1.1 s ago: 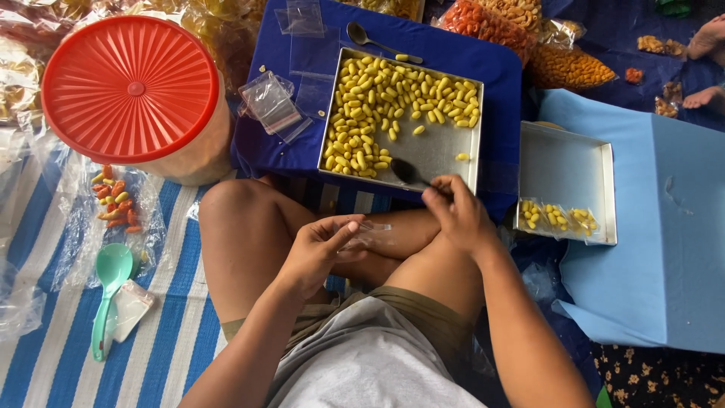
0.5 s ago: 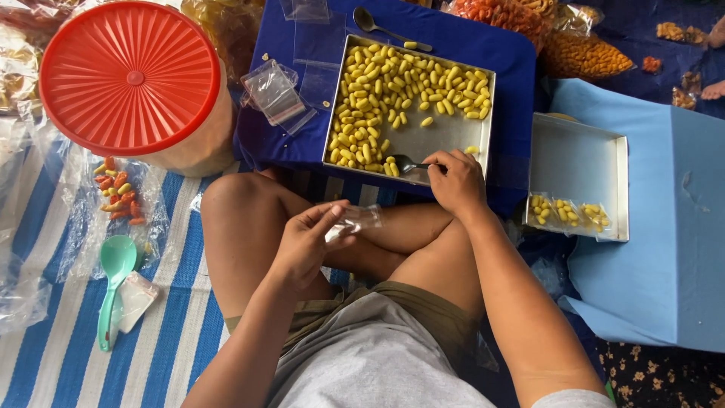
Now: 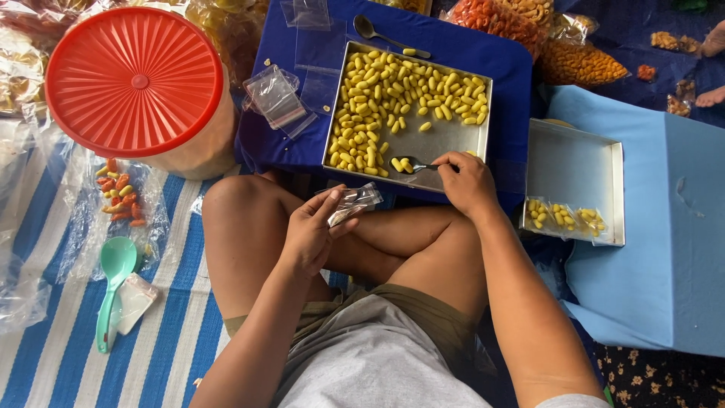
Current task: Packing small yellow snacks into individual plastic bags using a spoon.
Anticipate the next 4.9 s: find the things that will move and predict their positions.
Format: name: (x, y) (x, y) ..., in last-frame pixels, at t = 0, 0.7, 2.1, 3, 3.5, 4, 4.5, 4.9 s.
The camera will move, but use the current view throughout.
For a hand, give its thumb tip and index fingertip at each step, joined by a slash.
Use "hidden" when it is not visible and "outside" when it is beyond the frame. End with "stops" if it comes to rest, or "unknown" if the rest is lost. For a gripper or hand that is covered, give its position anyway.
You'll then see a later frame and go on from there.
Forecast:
metal spoon: (424, 167) (412, 209) (417, 165) (419, 181) (409, 189) (407, 192) (409, 194) (406, 198)
small clear plastic bag: (355, 203) (387, 213) (347, 196) (356, 197) (353, 201) (354, 204) (358, 207) (362, 210)
spoonful of yellow snacks: hidden hidden (392, 160) (390, 176) (385, 191) (383, 193) (382, 196) (380, 200)
left hand: (337, 190)/(343, 188) (378, 205)/(383, 203) (321, 187)/(342, 185) (332, 191)/(347, 189) (331, 191)/(350, 187) (332, 192)/(353, 188) (334, 198)/(357, 189) (338, 200)/(364, 191)
right hand: (444, 167)/(434, 165) (424, 208)/(418, 207) (432, 171)/(424, 168) (437, 182)/(429, 177) (432, 191)/(424, 188) (429, 194)/(421, 192) stops

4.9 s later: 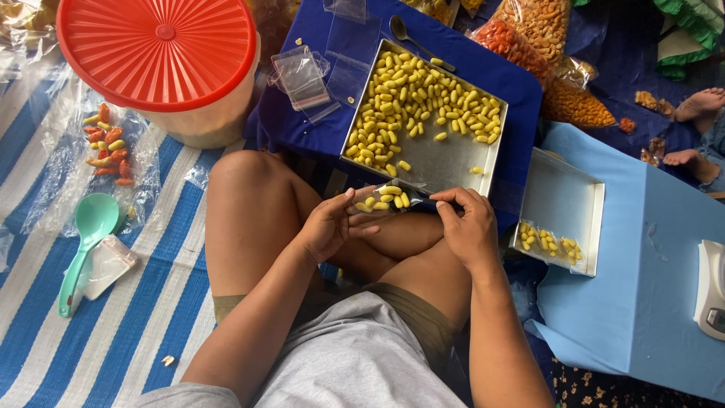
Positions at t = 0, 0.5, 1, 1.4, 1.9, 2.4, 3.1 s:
metal spoon: (419, 199) (414, 205) (410, 207) (408, 206) (408, 197) (423, 179) (397, 200)
spoonful of yellow snacks: (393, 197) (388, 202) (383, 206) (381, 205) (376, 200) (366, 193) (366, 198)
left hand: (354, 190)/(377, 187) (355, 196)/(377, 199) (361, 198)/(379, 204) (362, 199)/(382, 198) (352, 192)/(374, 194) (344, 189)/(361, 191) (350, 191)/(371, 184)
right hand: (439, 204)/(432, 199) (435, 206)/(427, 203) (426, 208)/(418, 205) (425, 207)/(416, 203) (430, 201)/(417, 196) (439, 182)/(434, 178) (403, 198)/(399, 194)

